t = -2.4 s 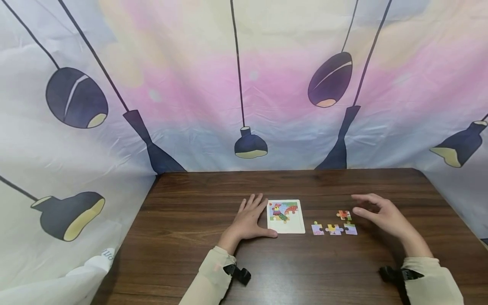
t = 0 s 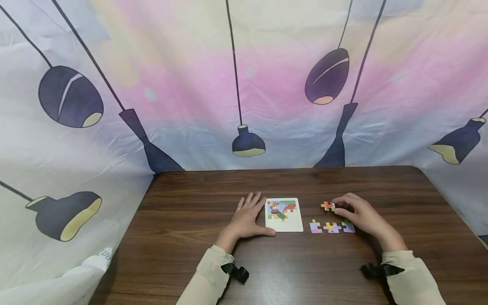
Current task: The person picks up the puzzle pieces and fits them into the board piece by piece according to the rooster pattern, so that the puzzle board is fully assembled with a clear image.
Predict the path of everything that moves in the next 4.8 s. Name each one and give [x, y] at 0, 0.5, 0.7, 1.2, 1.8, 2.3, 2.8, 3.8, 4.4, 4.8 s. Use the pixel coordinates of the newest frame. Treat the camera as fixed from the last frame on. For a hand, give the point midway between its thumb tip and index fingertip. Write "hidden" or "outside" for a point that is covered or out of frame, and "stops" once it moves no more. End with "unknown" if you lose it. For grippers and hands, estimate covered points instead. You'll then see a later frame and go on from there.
red-orange puzzle piece: [328, 206] [313, 205] [306, 207] [294, 212] stops
right hand: [328, 208] [313, 207] [304, 208] [292, 212] [291, 212] [289, 214] [287, 219] [306, 214] [314, 229] [313, 231]

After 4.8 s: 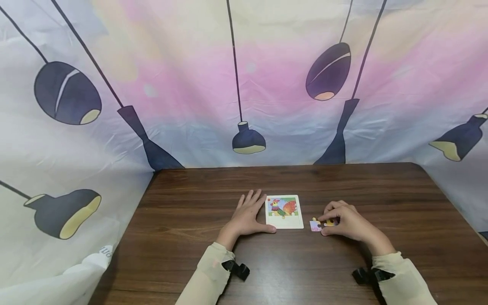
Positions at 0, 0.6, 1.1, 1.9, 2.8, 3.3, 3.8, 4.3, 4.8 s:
lavender and pink corner puzzle piece: [316, 225] [314, 220] [309, 218] [279, 220] [273, 221] stops
right hand: [314, 228] [313, 222] [308, 220] [277, 221] [269, 223] [265, 228] stops

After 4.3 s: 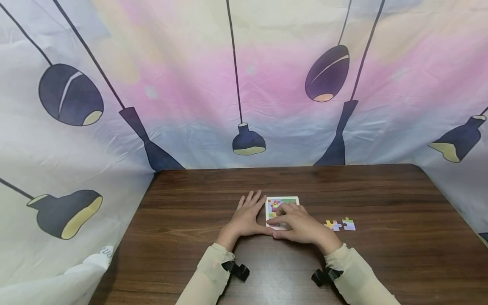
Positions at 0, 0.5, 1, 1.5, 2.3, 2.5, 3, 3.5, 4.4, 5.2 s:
yellow and lavender puzzle piece: [333, 225] [333, 225] [333, 225] [333, 225] [333, 225] [333, 225] [333, 226] [332, 225] [319, 218] [289, 217]
right hand: [263, 230] [264, 230] [282, 209] [316, 209] [330, 226] [330, 227] [329, 228] [327, 227] [315, 219] [286, 218]

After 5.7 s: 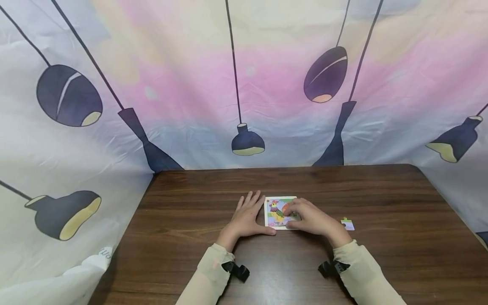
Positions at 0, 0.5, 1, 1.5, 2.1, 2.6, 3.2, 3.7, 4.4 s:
lavender and green corner puzzle piece: [348, 225] [348, 225] [348, 225] [348, 225] [348, 225] [345, 222] [343, 223] [339, 220] [331, 217]
right hand: [279, 222] [279, 223] [275, 226] [311, 205] [347, 224] [343, 225] [341, 226] [336, 224] [328, 221]

